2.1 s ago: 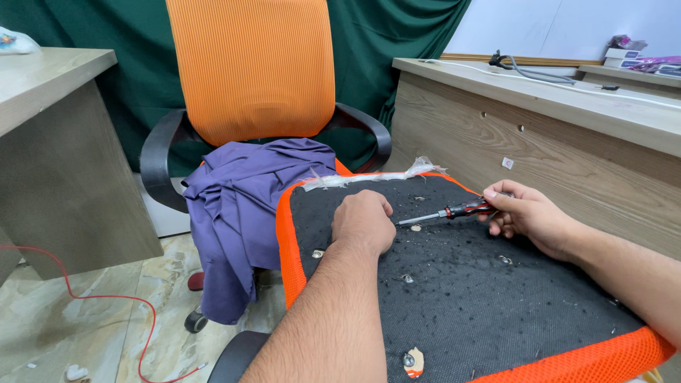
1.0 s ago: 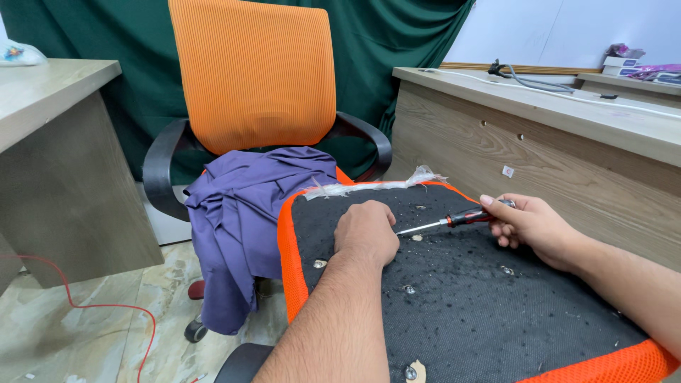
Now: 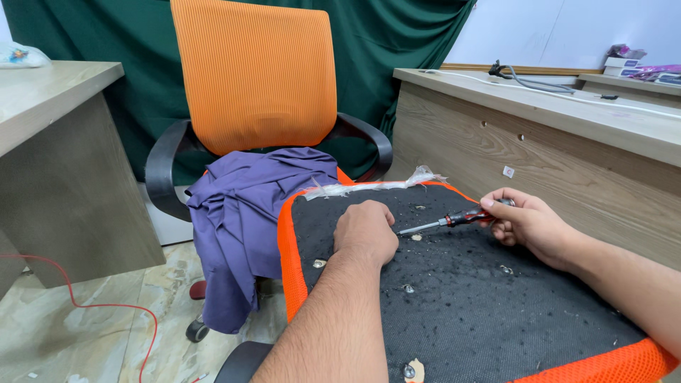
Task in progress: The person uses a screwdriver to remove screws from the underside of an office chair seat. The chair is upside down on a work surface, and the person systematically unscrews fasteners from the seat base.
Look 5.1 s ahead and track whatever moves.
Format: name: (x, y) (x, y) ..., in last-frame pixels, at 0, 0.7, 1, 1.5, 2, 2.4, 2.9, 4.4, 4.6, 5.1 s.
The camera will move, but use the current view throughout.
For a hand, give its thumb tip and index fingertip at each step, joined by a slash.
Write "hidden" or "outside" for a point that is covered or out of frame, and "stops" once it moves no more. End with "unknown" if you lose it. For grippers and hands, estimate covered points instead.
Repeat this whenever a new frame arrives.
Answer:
right hand: (488, 201)/(484, 208) (487, 200)/(489, 214) (487, 202)/(488, 216) (487, 209)/(481, 207) (486, 207)/(482, 210) (482, 199)/(497, 217) (482, 206)/(482, 212) (489, 200)/(487, 196) (488, 192)/(496, 209) (485, 198)/(488, 214)

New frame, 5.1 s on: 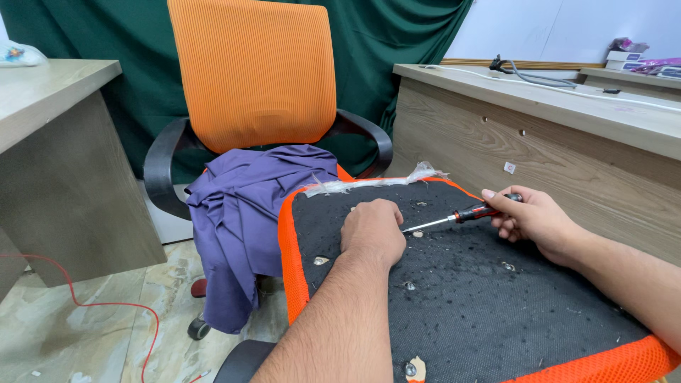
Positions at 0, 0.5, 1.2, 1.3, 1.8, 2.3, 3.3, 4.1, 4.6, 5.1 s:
screwdriver with red and black handle: (466, 214) (466, 211) (466, 212) (466, 210) (465, 213) (465, 214) (465, 213) (466, 215) (465, 214) (508, 186)
left hand: (392, 238)/(398, 224) (390, 236)/(397, 223) (390, 236)/(398, 223) (389, 235)/(398, 222) (389, 234)/(399, 223) (388, 232)/(399, 222) (388, 234)/(398, 223) (390, 233)/(398, 222) (390, 235)/(398, 228) (411, 241)/(415, 226)
right hand: (487, 194)/(489, 209) (492, 195)/(490, 197) (486, 193)/(490, 205) (493, 197)/(491, 195) (490, 194)/(487, 197) (490, 192)/(488, 197) (488, 192)/(487, 201) (489, 193)/(488, 198) (491, 192)/(491, 201) (540, 172)/(534, 187)

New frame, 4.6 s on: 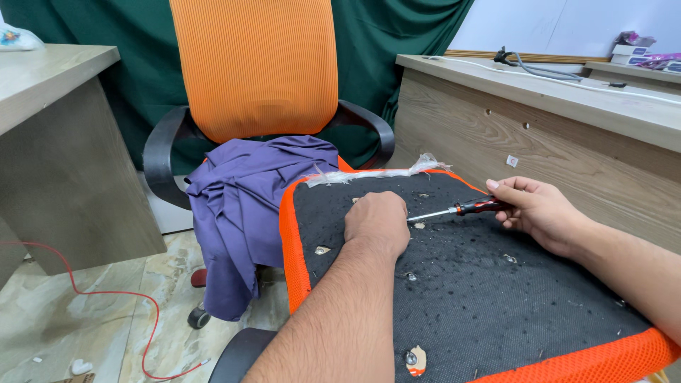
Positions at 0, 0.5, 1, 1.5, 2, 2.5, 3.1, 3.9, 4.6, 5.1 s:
screwdriver with red and black handle: (468, 207) (512, 180) (496, 184) stops
left hand: (393, 227)/(401, 220) (414, 233)/(418, 218) (415, 227)/(421, 216) (437, 223)/(435, 220) stops
right hand: (495, 185)/(495, 195) (545, 166)/(539, 182) (531, 156)/(523, 173) (534, 152)/(526, 164) (541, 152)/(534, 158) (527, 158)/(547, 123) (517, 157)/(542, 135) (527, 166)/(549, 130) (528, 166)/(547, 139) (517, 161)/(545, 142)

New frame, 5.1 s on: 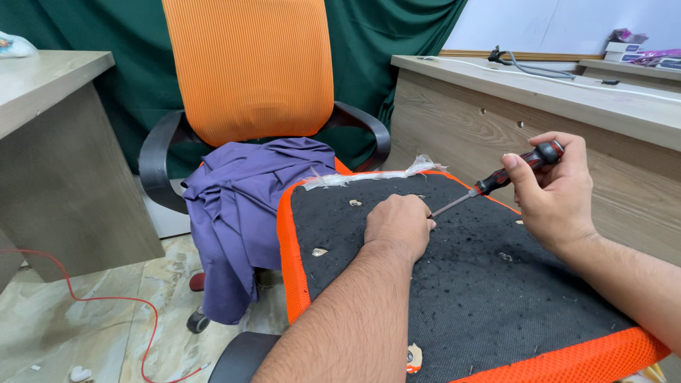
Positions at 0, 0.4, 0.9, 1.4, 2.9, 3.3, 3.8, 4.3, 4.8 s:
screwdriver with red and black handle: (493, 181) (492, 182) (488, 178) (483, 170) (467, 156) (467, 156) (462, 155) (470, 156) (468, 155)
left hand: (432, 224)/(428, 223) (432, 226)/(427, 225) (432, 225)/(427, 224) (426, 222)/(422, 223) (445, 223)/(441, 222) (445, 221)/(442, 222) (445, 224)/(447, 222) (449, 226)/(449, 221) (452, 226)/(449, 222)
right hand: (510, 162)/(538, 143) (507, 163)/(535, 140) (494, 165)/(509, 143) (464, 178)/(462, 176) (445, 186)/(446, 194) (448, 185)/(443, 190) (448, 186)/(447, 192) (449, 183)/(454, 193) (454, 182)/(450, 195)

